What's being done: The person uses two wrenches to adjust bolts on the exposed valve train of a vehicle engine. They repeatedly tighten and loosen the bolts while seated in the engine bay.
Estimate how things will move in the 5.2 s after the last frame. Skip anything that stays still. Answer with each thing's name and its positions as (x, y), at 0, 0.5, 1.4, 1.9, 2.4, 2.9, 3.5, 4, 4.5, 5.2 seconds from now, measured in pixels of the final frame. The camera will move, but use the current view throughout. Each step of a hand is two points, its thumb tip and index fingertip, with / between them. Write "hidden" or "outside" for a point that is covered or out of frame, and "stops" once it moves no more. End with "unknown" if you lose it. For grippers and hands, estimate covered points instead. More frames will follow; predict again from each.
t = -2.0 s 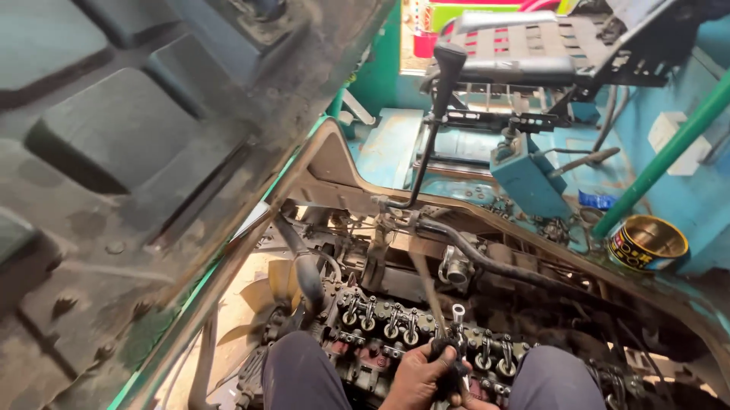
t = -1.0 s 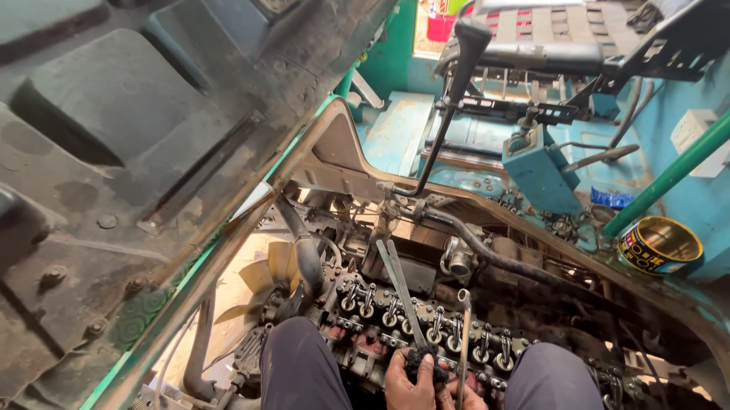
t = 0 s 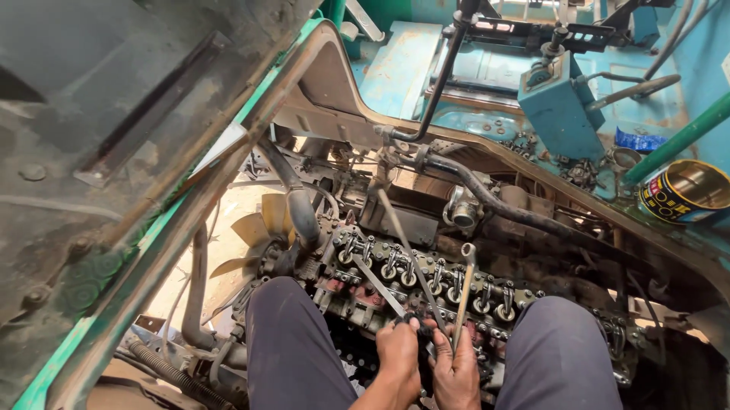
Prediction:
silver ring spanner: (464, 296) (464, 289) (647, 325) (584, 313) (459, 324) (478, 328) (486, 318) (457, 330) (477, 297) (557, 268)
long feeler gauge strip: (382, 288) (391, 299) (529, 277) (474, 287) (413, 284) (387, 301) (376, 320) (415, 324) (420, 330) (381, 346)
long feeler gauge strip: (413, 260) (408, 251) (605, 250) (545, 250) (424, 293) (412, 307) (451, 284) (426, 303) (448, 319) (505, 342)
black rag: (408, 323) (435, 342) (478, 372) (466, 364) stops
left hand: (414, 321)/(422, 317) (328, 221)/(333, 219) (452, 354)/(466, 343) (469, 316)/(468, 324) (415, 289)/(440, 301) (381, 296)/(395, 293) (378, 326)/(381, 312) (411, 312)/(422, 313) (437, 333)/(445, 340) (385, 344)/(380, 323)
right hand: (438, 334)/(435, 335) (434, 335)/(433, 334) (585, 343)/(585, 345) (538, 346)/(530, 346) (464, 365)/(452, 344) (467, 364)/(456, 364) (472, 353)/(463, 338) (445, 361)/(441, 350) (460, 324)/(450, 316) (532, 292)/(519, 288)

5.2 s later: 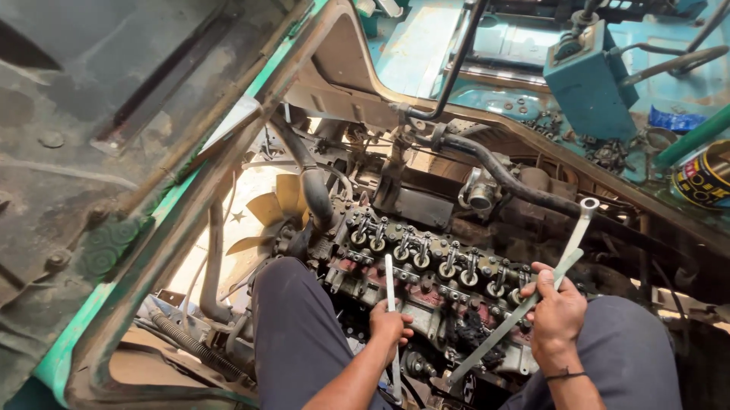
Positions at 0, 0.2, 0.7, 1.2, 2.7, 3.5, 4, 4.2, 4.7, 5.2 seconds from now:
silver ring spanner: (573, 245) (571, 241) (562, 241) (555, 243) (537, 243) (522, 266) (539, 262) (548, 262) (499, 247) (457, 232)
long feeler gauge strip: (392, 319) (384, 310) (385, 303) (388, 302) (392, 297) (401, 291) (401, 291) (401, 291) (405, 284) (408, 275)
long feeler gauge strip: (516, 317) (513, 315) (513, 315) (509, 320) (505, 321) (485, 307) (465, 291) (398, 296) (406, 295) (405, 293)
left hand: (396, 317)/(392, 297) (385, 313)/(388, 300) (387, 305)/(389, 294) (384, 293)/(389, 288) (391, 292)/(397, 295) (447, 291)/(444, 296) (438, 289)/(440, 287) (415, 293)/(412, 294) (415, 292)/(416, 296) (412, 288)/(410, 294)
right hand: (545, 269)/(532, 265) (544, 268)/(530, 264) (539, 269)/(523, 266) (533, 271)/(519, 268) (520, 275)/(505, 273) (488, 290)/(484, 294) (511, 285)/(505, 288) (523, 281)/(513, 287) (493, 269)/(492, 271) (462, 241)/(470, 238)

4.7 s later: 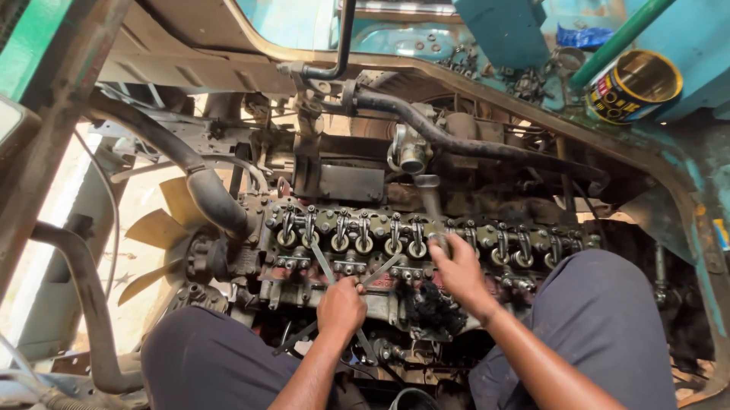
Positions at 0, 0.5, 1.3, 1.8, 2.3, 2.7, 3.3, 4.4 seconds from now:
silver ring spanner: (435, 216) (388, 207) (427, 213) (432, 230) (427, 220) (432, 219) (427, 195) (431, 226)
long feeler gauge strip: (340, 298) (341, 284) (340, 289) (341, 293) (340, 294) (343, 282) (348, 268) (337, 302)
long feeler gauge strip: (348, 294) (346, 291) (347, 293) (347, 292) (342, 292) (347, 285) (350, 279) (343, 291)
left hand: (357, 288)/(359, 290) (352, 284)/(352, 289) (359, 278)/(356, 281) (360, 279)/(354, 282) (353, 279)/(345, 281) (354, 277)/(348, 286) (351, 275)/(348, 288) (352, 282)/(342, 285)
right hand: (434, 243)/(433, 244) (395, 215)/(403, 209) (439, 220)/(448, 232) (439, 231)/(445, 244) (438, 218)/(467, 222) (456, 198)/(463, 204) (436, 164)/(444, 157) (442, 225)/(459, 228)

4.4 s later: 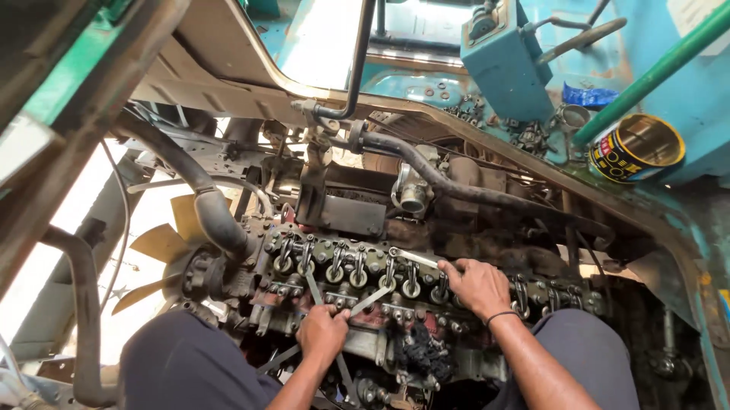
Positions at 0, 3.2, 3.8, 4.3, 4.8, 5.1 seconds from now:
silver ring spanner: (431, 262) (447, 279) stops
long feeler gauge strip: (327, 330) hidden (331, 351) stops
long feeler gauge strip: (336, 320) hidden (312, 301) (307, 296) hidden hidden
left hand: (346, 311)/(336, 313) (345, 267)/(345, 264) (303, 256)/(287, 215) (327, 250)/(331, 263) (350, 269)/(354, 270) (340, 279)/(350, 261)
right hand: (441, 262)/(459, 267) outside outside outside outside outside

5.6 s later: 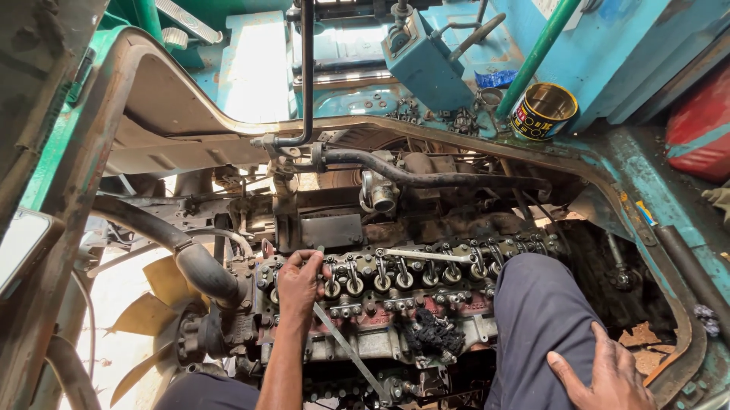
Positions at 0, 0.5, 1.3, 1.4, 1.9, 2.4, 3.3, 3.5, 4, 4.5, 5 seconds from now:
long feeler gauge strip: hidden hidden (308, 339) (307, 343) (309, 327) (314, 311) (321, 370) (364, 387) (414, 356) (424, 322) (440, 329)
left hand: (320, 252)/(322, 256) (307, 245)/(306, 262) (295, 247)/(311, 259) (299, 249)/(311, 261) (302, 250)/(311, 259) (297, 257)/(300, 247) (280, 290)/(295, 300) (349, 344)/(358, 337) (417, 357)/(427, 368) (410, 358)/(414, 362) outside
right hand: (557, 358)/(604, 326) (557, 359)/(603, 326) (554, 354)/(604, 321) (553, 352)/(603, 321) (548, 351)/(599, 321) (548, 350)/(597, 318) (542, 346)/(584, 302) (504, 333)/(521, 287) (420, 311)/(428, 297) (445, 282)/(437, 278) (451, 271)/(446, 269)

